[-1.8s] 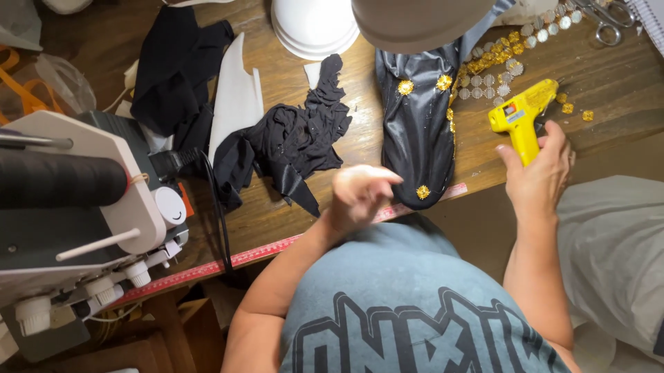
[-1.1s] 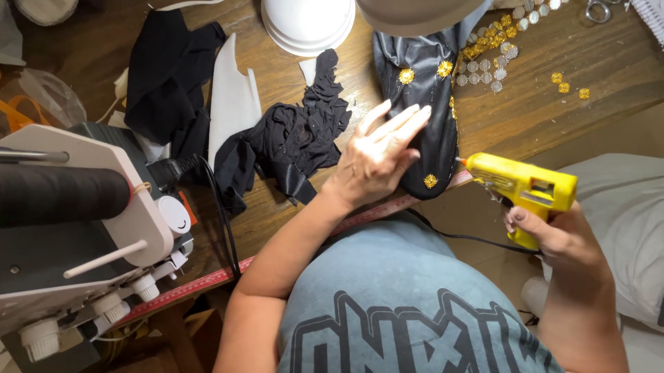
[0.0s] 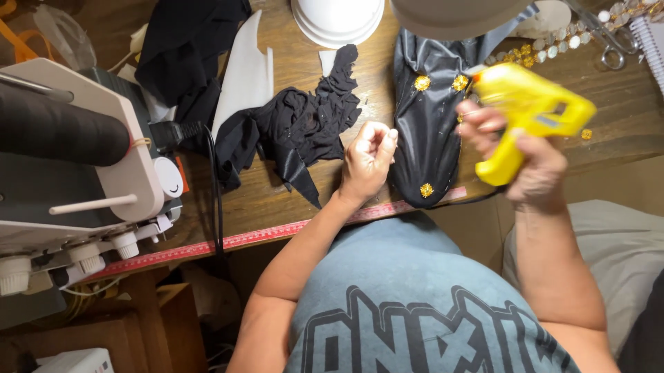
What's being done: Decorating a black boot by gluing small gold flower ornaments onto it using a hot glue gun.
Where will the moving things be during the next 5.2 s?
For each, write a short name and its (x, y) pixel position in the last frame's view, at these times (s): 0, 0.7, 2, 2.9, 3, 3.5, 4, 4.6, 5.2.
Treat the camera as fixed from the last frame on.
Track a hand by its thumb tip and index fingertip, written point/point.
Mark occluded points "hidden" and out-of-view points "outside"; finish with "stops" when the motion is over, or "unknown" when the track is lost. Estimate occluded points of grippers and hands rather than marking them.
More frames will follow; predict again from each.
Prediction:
yellow hot glue gun: (529, 106) (488, 150) (495, 158) (484, 187) (489, 195) (484, 201) (495, 173) (479, 168) (457, 186)
left hand: (393, 135)/(389, 143) (408, 144)/(397, 129) (408, 149)/(399, 136) (404, 147)/(395, 133) (403, 147)/(395, 133) (442, 216)/(453, 217) (419, 215)/(415, 203) (409, 212)/(405, 201) (407, 211)/(403, 206)
right hand: (516, 143)/(486, 133) (464, 172)/(462, 175) (470, 177)/(466, 188) (460, 207)/(460, 219) (462, 211)/(468, 212) (464, 208)/(474, 197) (469, 187)/(480, 189) (459, 182)/(475, 197) (452, 204)/(467, 178)

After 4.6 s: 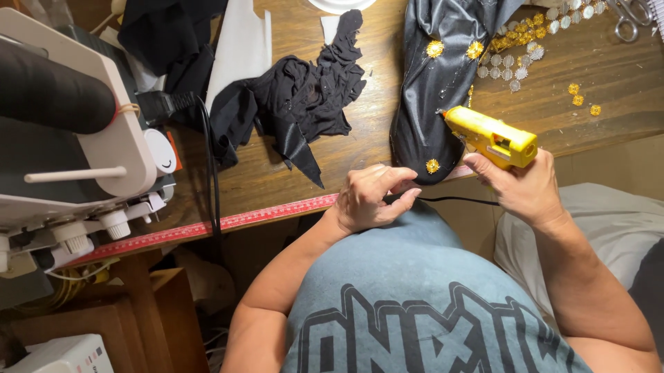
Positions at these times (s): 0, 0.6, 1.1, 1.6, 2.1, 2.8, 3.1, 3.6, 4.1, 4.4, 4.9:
yellow hot glue gun: (493, 139) (471, 158) (555, 193) (526, 107) (537, 101) stops
gold flower ornament: (596, 110) (596, 110) (596, 110) (596, 110) (582, 108) (454, 101) (450, 100) (447, 99) (446, 93) stops
left hand: (416, 188)/(413, 176) (414, 187)/(411, 182) (413, 189)/(411, 183) (497, 213)/(506, 205) (528, 198)/(541, 192) (433, 170)/(432, 162) (422, 170)/(423, 162) (419, 165)/(418, 157) (421, 163)/(420, 157) (420, 160)/(420, 154) (429, 162)/(430, 156)
right hand: (468, 157)/(483, 172) (461, 179)/(477, 152) (523, 206)/(528, 172) (499, 138)/(558, 100) (577, 109)/(590, 105) (479, 85)/(475, 98) (463, 90)/(486, 104) (454, 95)/(487, 96) (457, 92)/(476, 89) (471, 112)/(445, 95) (571, 102)/(578, 96)

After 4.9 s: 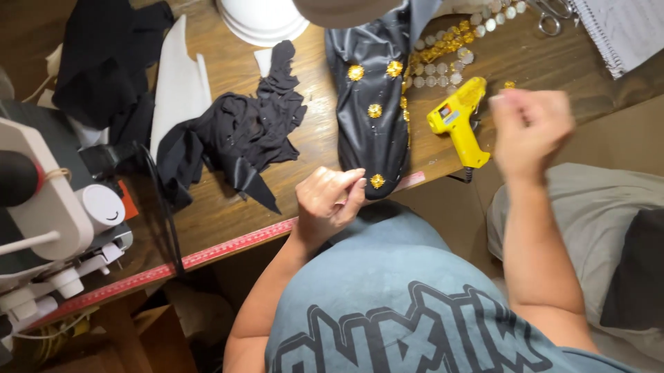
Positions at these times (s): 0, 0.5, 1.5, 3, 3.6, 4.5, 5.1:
metal scissors: (548, 11) (548, 11) (548, 11) (565, 103) (552, 149) (540, 147) (543, 137)
gold flower ornament: (514, 95) (514, 93) hidden (513, 116) (530, 110) (530, 97) (529, 94)
gold flower ornament: (508, 86) (505, 87) hidden (512, 110) (524, 103) (525, 95) (511, 74)
left hand: (362, 179)/(362, 174) (456, 209)/(458, 199) (401, 218)/(391, 238) (518, 117)/(515, 113) (536, 107)/(532, 114) (536, 93)/(536, 106) (534, 91)/(536, 102)
right hand: (498, 100)/(503, 95) (513, 93)/(524, 88) (409, 219)/(417, 220) (581, 137)/(583, 102) (594, 185)/(537, 176) (554, 180)/(536, 172) (541, 159)/(535, 162)

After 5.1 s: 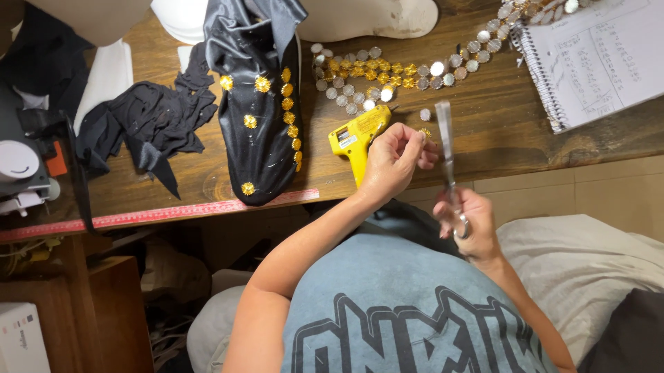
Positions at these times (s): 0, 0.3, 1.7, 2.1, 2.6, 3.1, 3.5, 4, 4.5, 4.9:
metal scissors: (451, 181) (478, 133) (465, 125) stops
gold flower ornament: (425, 134) (327, 181) (237, 147) (252, 141) (245, 139) stops
left hand: (426, 133)/(430, 144) (327, 188)/(331, 181) (239, 141)/(225, 150) (255, 140)/(226, 117) (219, 133)/(220, 120) (239, 148)/(240, 116) (130, 150)/(148, 169) (161, 162)/(159, 155) (145, 161)/(160, 167) (156, 162)/(165, 160)
right hand: (433, 204)/(437, 205) (467, 166)/(490, 149) (347, 164)/(355, 158) (354, 169)/(360, 165) (359, 171)/(363, 171) (340, 181)/(346, 180) (364, 199)/(362, 195) (320, 182)/(321, 187) (317, 173)/(334, 170) (339, 154)/(367, 138)

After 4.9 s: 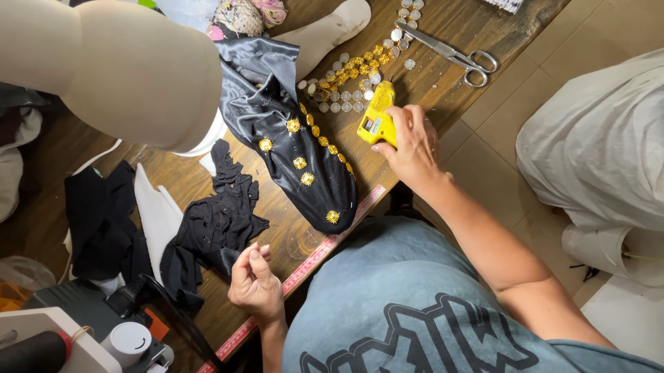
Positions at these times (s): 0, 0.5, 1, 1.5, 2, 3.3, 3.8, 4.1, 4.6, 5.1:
yellow hot glue gun: (378, 117) (412, 105) (386, 191) (356, 195) (350, 194) (419, 183) (376, 121) stops
gold flower ornament: (410, 64) (410, 64) (410, 64) (410, 64) (410, 64) (410, 64) (410, 64) (411, 61) (362, 164) (319, 199)
left hand: (251, 252)/(255, 246) (258, 246)/(254, 238) (291, 255)/(279, 267) (307, 244)/(295, 237) (306, 231)/(299, 234) (283, 239)/(277, 231) (285, 238)/(282, 236) (284, 242)/(276, 237) (298, 235)/(294, 233) (311, 220)/(299, 216)
right hand: (375, 148)/(390, 115) (413, 128)/(416, 98) (395, 218)/(383, 166) (371, 215)/(356, 170) (365, 211)/(353, 171) (424, 178)/(446, 154) (395, 135)/(413, 89) (413, 64)/(409, 53) (370, 152)/(365, 150) (317, 194)/(316, 195)

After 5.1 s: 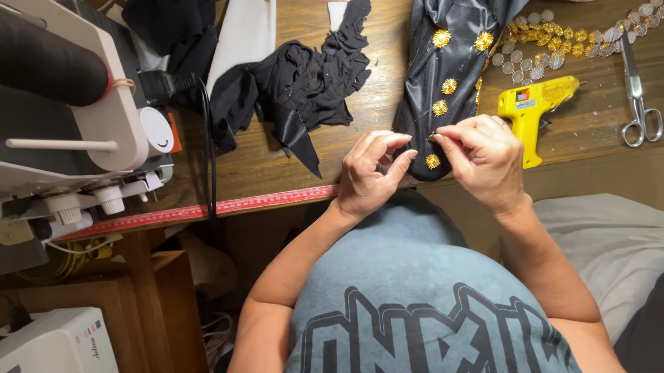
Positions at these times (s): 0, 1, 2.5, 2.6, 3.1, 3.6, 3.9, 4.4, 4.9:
left hand: (414, 151)/(408, 139) (415, 150)/(418, 131) (445, 116)/(405, 68) (445, 117)/(405, 69) (436, 111)/(402, 69) (411, 114)/(392, 78) (403, 92)/(403, 95) (384, 139)/(378, 156) (425, 134)/(430, 108)
right hand: (439, 131)/(438, 131) (438, 164)/(434, 142) (445, 91)/(452, 88) (443, 90)/(451, 86) (437, 86)/(465, 79) (497, 99)/(502, 99) (476, 118)/(472, 113) (451, 110)/(482, 95) (438, 106)/(478, 86)

